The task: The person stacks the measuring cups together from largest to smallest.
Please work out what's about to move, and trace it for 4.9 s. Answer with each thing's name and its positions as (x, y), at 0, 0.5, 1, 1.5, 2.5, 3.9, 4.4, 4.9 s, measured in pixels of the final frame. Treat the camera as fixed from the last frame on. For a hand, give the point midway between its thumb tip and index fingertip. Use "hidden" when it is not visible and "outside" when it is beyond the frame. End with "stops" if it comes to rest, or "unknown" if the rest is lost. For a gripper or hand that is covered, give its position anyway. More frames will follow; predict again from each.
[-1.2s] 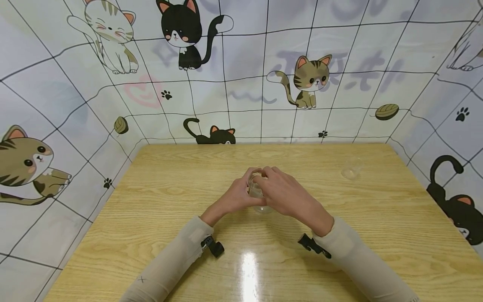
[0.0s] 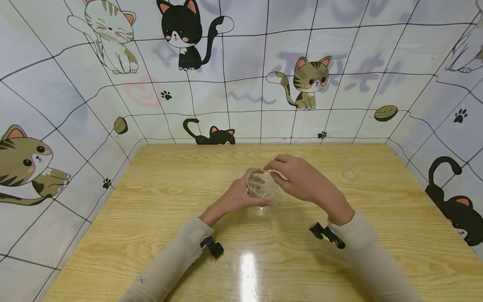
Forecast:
small clear measuring cup: (352, 169) (352, 169) (352, 169) (352, 169) (352, 168) (351, 162) (350, 158) (348, 156)
right hand: (272, 173) (315, 146) (351, 142) (355, 151) (351, 161) (349, 153) (348, 149) (345, 148)

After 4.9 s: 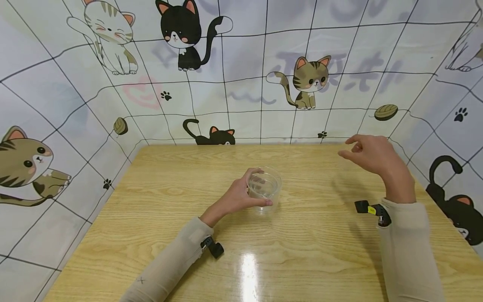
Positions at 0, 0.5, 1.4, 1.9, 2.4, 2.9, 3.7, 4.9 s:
small clear measuring cup: (348, 156) (345, 156) (342, 156) (340, 156) (334, 156) (329, 157) (319, 160) (306, 163)
right hand: (345, 148) (342, 149) (339, 150) (337, 149) (330, 150) (326, 152) (317, 155) (303, 159)

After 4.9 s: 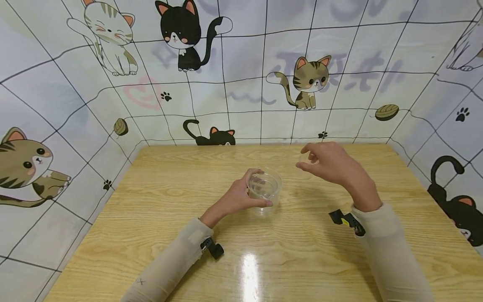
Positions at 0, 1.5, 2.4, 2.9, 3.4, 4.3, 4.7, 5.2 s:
small clear measuring cup: (306, 164) (299, 164) (294, 159) (291, 160) (289, 161) (285, 163) stops
right hand: (303, 160) (295, 162) (289, 158) (285, 161) (283, 162) (279, 164) stops

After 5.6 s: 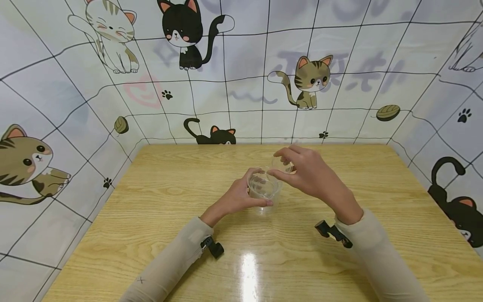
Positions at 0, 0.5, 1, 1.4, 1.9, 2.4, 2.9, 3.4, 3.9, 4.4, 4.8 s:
small clear measuring cup: (283, 165) (281, 167) (280, 168) (279, 169) (279, 169) (278, 170) (278, 171) (277, 172) (276, 174) stops
right hand: (275, 167) (273, 169) (273, 171) (273, 171) (273, 172) (272, 172) (272, 173) (272, 174) stops

